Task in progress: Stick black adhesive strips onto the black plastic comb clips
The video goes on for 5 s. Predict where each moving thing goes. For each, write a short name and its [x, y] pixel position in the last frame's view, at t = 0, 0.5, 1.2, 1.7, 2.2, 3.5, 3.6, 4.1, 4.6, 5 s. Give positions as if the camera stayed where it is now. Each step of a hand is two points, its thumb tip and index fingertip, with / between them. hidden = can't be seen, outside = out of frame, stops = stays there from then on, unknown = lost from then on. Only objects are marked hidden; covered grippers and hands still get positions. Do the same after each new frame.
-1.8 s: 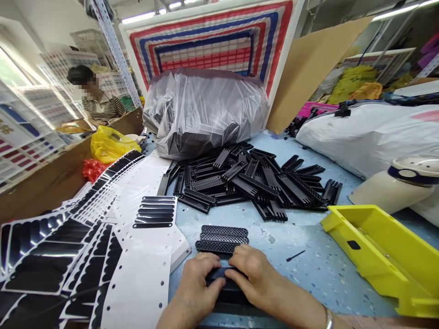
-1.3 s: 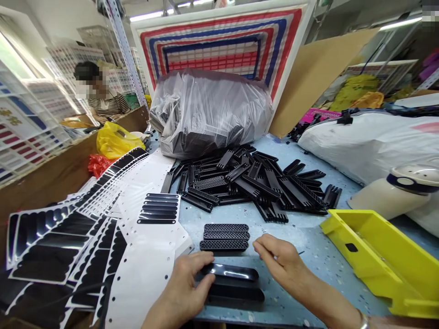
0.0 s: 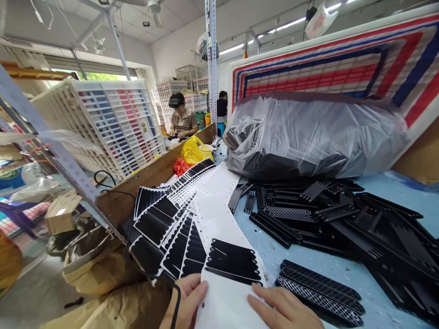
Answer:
white backing sheet with black strips: [230, 292] [237, 292] [235, 274] [216, 251] [224, 250] stops
black adhesive strip: [232, 277] [237, 286] [304, 256] [327, 296] outside [342, 304] [347, 312] [326, 315] [322, 314] [320, 313]
black plastic comb clip: [319, 305] [319, 305] [319, 305] [319, 305] [319, 305] [318, 306] [321, 311] [327, 317] [323, 317] [321, 317]
left hand: [205, 278]/[211, 284] [231, 301]/[237, 296] [224, 245]/[224, 238] [203, 228]/[203, 216] [328, 319]/[309, 323] [277, 292]/[284, 296] [283, 297]/[289, 298] [285, 301]/[295, 295] stops

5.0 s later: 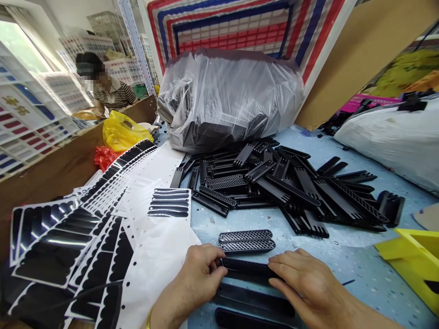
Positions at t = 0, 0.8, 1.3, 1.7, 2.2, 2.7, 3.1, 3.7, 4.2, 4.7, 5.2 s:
thin black pick tool: [347, 283] [347, 283] [347, 283] [347, 283] [347, 283] [347, 283] [347, 283] [347, 283] [347, 283] [342, 289] [335, 285]
black adhesive strip: [248, 268] [247, 269] [247, 269] [247, 269] [248, 269] [249, 269] [250, 270] [250, 270] [260, 272] [252, 273] [249, 274]
black plastic comb clip: [248, 272] [248, 272] [248, 273] [247, 272] [249, 273] [249, 273] [250, 273] [250, 274] [261, 275] [252, 275] [249, 276]
left hand: [222, 270]/[230, 263] [221, 265]/[227, 262] [223, 257]/[226, 262] [224, 257]/[225, 265] [229, 260]/[230, 270] [230, 259]/[229, 268] [232, 262]/[229, 269] [233, 263]/[228, 270] [235, 262]/[241, 260] [259, 283]/[266, 288] [264, 290]/[268, 296]
right hand: [276, 272]/[274, 287] [274, 272]/[269, 284] [275, 270]/[269, 282] [276, 270]/[270, 284] [273, 273]/[265, 276] [274, 277]/[264, 275] [269, 275]/[265, 278] [269, 276]/[267, 274] [303, 287]/[295, 289] [332, 278]/[351, 298] [337, 280]/[333, 293]

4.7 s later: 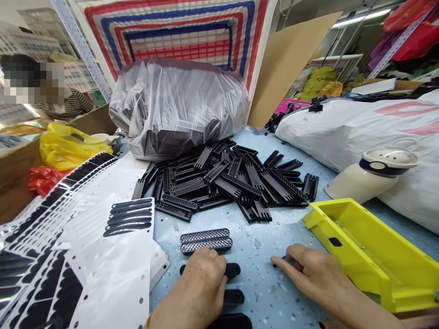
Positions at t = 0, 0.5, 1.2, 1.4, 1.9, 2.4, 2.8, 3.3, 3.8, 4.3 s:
thin black pick tool: [281, 260] [276, 258] [248, 267] [245, 267] [239, 268] hidden hidden hidden [256, 247] [274, 258]
left hand: [217, 277]/[224, 280] [222, 283]/[225, 287] [222, 282]/[223, 288] [223, 281]/[226, 283] [223, 282]/[222, 288] [221, 281]/[222, 290] [223, 277]/[225, 287] [224, 281]/[230, 280] [226, 281]/[235, 276] [224, 279]/[233, 273]
right hand: [274, 253]/[288, 266] [277, 254]/[277, 266] [257, 270]/[248, 278] [260, 272]/[242, 262] [254, 266]/[239, 273] [263, 288]/[243, 296] [250, 280]/[241, 287] [240, 262]/[240, 273] [253, 244]/[246, 244] [236, 274]/[235, 282]

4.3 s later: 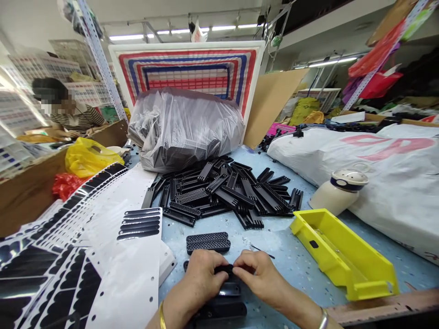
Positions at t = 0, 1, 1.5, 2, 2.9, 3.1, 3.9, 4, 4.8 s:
thin black pick tool: [262, 250] [262, 250] [262, 250] [262, 250] [262, 250] [262, 250] hidden hidden [250, 268]
left hand: [223, 276]/[231, 271] [199, 270]/[208, 276] [199, 270]/[207, 275] [198, 270]/[207, 274] [198, 270]/[207, 274] [199, 270]/[207, 276] [197, 269]/[205, 278] [195, 269]/[204, 274] [221, 273]/[227, 277]
right hand: [233, 269]/[233, 277] [229, 261]/[234, 266] [230, 262]/[236, 265] [229, 263]/[236, 267] [229, 264]/[237, 268] [230, 260]/[238, 267] [237, 256]/[238, 263] [251, 253]/[248, 255] [251, 271]/[244, 276]

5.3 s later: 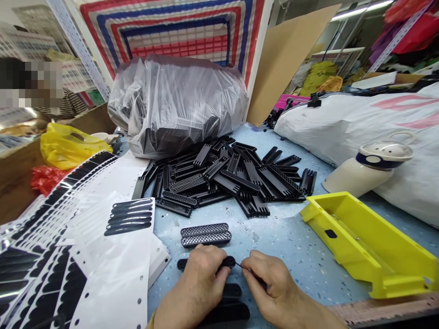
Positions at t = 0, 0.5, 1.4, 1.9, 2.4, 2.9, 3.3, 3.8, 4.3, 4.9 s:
thin black pick tool: [241, 266] [240, 266] [239, 265] [239, 267] [238, 269] [267, 244] [266, 239] stops
left hand: [221, 268]/[228, 271] [221, 268]/[228, 271] [221, 269]/[227, 270] [221, 268]/[230, 265] [222, 269]/[228, 269] [225, 269]/[228, 266] [223, 270]/[228, 268] [216, 273]/[229, 258] [217, 273]/[225, 270] [217, 271]/[225, 271]
right hand: [246, 267]/[244, 284] [245, 265]/[244, 284] [245, 265]/[242, 283] [241, 264]/[239, 281] [242, 267]/[239, 283] [266, 245]/[258, 248] [231, 260]/[236, 270] [234, 264]/[239, 272] [236, 265]/[238, 272] [239, 266]/[240, 265]

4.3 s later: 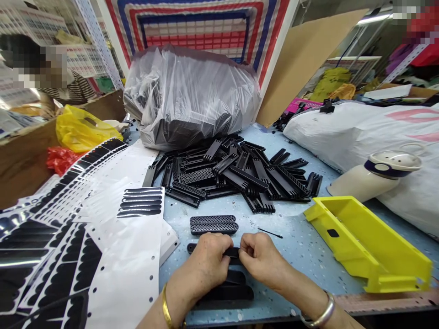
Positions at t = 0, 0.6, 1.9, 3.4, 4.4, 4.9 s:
white backing sheet with black strips: [132, 247] [132, 247] [132, 247] [132, 247] [151, 227] [157, 218]
left hand: [223, 260]/[231, 258] [223, 258]/[231, 258] [222, 258]/[232, 251] [193, 239]/[189, 251] [134, 230]/[121, 206] [140, 229]/[136, 216]
right hand: [242, 254]/[244, 260] [244, 255]/[246, 254] [232, 240]/[239, 251] [231, 243]/[246, 258] [189, 226]/[192, 231] [146, 189]/[149, 182]

